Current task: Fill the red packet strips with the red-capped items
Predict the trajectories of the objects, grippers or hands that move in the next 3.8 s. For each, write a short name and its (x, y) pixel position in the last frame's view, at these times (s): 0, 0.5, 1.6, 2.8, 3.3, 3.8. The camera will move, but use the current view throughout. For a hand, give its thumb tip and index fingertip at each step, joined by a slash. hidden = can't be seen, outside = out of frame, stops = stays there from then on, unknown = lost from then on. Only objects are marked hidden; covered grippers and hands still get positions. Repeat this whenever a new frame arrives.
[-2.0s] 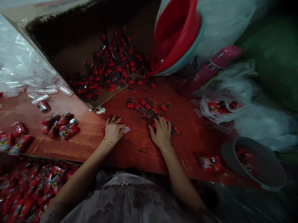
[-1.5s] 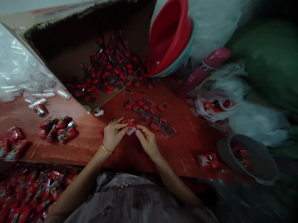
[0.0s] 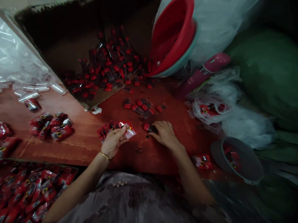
red printed packet: (127, 129) (127, 131) (127, 125) (51, 135) stops
red printed packet: hidden hidden hidden (120, 128) (122, 129) (129, 125)
red-capped clear case: (151, 128) (139, 144) (135, 134) hidden hidden hidden
red-capped clear case: (163, 129) (163, 129) (163, 129) (151, 122) stops
left hand: (127, 126)/(127, 129) (127, 128)/(125, 134) (134, 131)/(132, 130) (98, 125)/(102, 122) (125, 129)/(124, 125) (127, 127)/(125, 122)
right hand: (149, 132)/(151, 126) (140, 149)/(139, 138) (132, 135)/(133, 128) (149, 126)/(154, 117) (147, 128)/(146, 124) (134, 126)/(134, 135)

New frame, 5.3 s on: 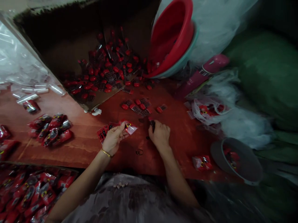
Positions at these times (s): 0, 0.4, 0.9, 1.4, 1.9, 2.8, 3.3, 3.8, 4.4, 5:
red printed packet: (128, 128) (131, 130) (132, 133) (130, 127) (123, 127) (71, 138) (38, 146) stops
red printed packet: hidden hidden hidden hidden hidden hidden (121, 132) (125, 129) (129, 130) (130, 126)
red-capped clear case: (152, 124) (146, 145) (143, 144) (142, 135) (135, 132) hidden hidden hidden hidden hidden
red-capped clear case: (161, 133) (161, 133) (161, 133) (161, 133) (161, 133) (161, 133) (161, 133) (161, 133) (161, 133) (156, 128)
left hand: (126, 123)/(126, 128) (129, 127)/(129, 132) (134, 133)/(133, 133) (137, 134)/(137, 132) (132, 130)/(133, 130) unknown
right hand: (151, 126)/(153, 122) (145, 148)/(143, 144) (139, 145)/(138, 142) (138, 137)/(138, 135) (138, 137)/(135, 138) (122, 136)/(127, 140) (151, 128)/(150, 124) (134, 133)/(133, 128) (135, 131)/(134, 139) (156, 129)/(161, 128)

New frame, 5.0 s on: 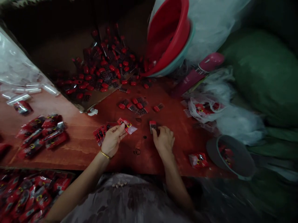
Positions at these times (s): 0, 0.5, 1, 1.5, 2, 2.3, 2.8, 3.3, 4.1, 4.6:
red printed packet: (127, 126) (127, 130) (128, 130) (127, 127) (124, 127) (118, 127) (116, 130) (62, 133) (55, 158) (55, 158)
red-capped clear case: (153, 127) (141, 143) (134, 141) (135, 135) hidden hidden hidden hidden hidden hidden
left hand: (125, 125)/(123, 127) (125, 128)/(124, 130) (129, 133)/(127, 132) (133, 133)/(134, 133) (132, 134)/(133, 135) (128, 130)/(129, 130) (126, 132)/(130, 131) (67, 127)/(78, 126) (115, 127)/(116, 125) (115, 126)/(115, 123)
right hand: (153, 129)/(158, 127) (146, 143)/(146, 141) (139, 140)/(139, 138) (140, 137)/(140, 135) (136, 134)/(136, 133) (130, 135)/(131, 133) (127, 139)/(128, 138) (130, 116)/(133, 110) (138, 133)/(136, 129) (128, 137)/(125, 136)

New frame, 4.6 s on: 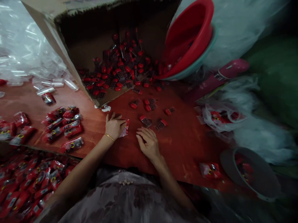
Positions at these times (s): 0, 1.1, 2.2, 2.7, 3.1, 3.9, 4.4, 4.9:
red printed packet: (125, 127) (138, 122) (129, 123) (128, 123) (135, 129) (133, 123) stops
red-capped clear case: (146, 121) (146, 121) (146, 121) (144, 126) (141, 136) (139, 131) hidden hidden
left hand: (126, 123)/(126, 121) (137, 124)/(136, 120) (132, 122)/(128, 125) (128, 119)/(126, 123) (134, 123)/(132, 127) (137, 128)/(134, 124) (138, 127)/(137, 126) (141, 128)/(141, 129)
right hand: (139, 135)/(136, 134) (140, 127)/(138, 133) (143, 123)/(138, 124) (145, 128)/(146, 129) (144, 135)/(144, 135) (144, 132)/(143, 133) (143, 130)/(142, 130) (144, 129)/(142, 131)

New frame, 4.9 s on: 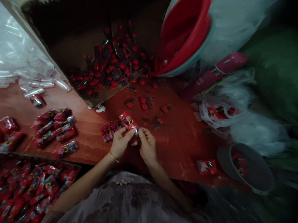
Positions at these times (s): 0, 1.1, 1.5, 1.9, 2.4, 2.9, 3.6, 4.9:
red printed packet: (129, 122) (125, 125) (114, 127) (62, 127) stops
red printed packet: hidden hidden hidden (121, 128) (123, 127) (122, 128) (123, 128) (131, 125)
red-capped clear case: (158, 123) (158, 123) (158, 123) (148, 120) (147, 119) (149, 119) (148, 119) (149, 121)
left hand: (135, 130)/(136, 130) (134, 128)/(137, 130) (120, 126)/(126, 129) (86, 118)/(95, 116) (124, 127)/(126, 125) (101, 110)/(98, 112) (125, 126)/(126, 123) (134, 128)/(133, 129)
right hand: (139, 130)/(138, 131) (133, 135)/(133, 135) (129, 132)/(130, 137) (148, 125)/(150, 117) (141, 128)/(141, 123) (141, 128)/(140, 126) (141, 129)/(139, 127) (136, 129)/(135, 136)

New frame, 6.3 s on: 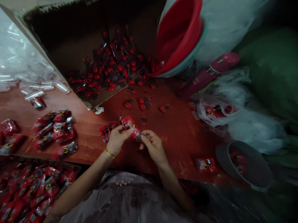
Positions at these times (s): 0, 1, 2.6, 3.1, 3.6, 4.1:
red printed packet: (131, 126) (131, 123) (45, 124) stops
red printed packet: hidden hidden (125, 124) (129, 121) (134, 121) (130, 124)
red-capped clear case: (165, 108) (165, 108) (143, 123) (146, 122) stops
left hand: (134, 128)/(131, 126) (136, 130)/(137, 134) (125, 126)/(127, 124) (130, 127)/(129, 122) (129, 127)/(127, 124) (130, 126)/(130, 126)
right hand: (142, 135)/(141, 135) (138, 131)/(137, 131) (140, 128)/(139, 124) (132, 124)/(132, 133) (137, 123)/(136, 131) (134, 126)/(130, 129)

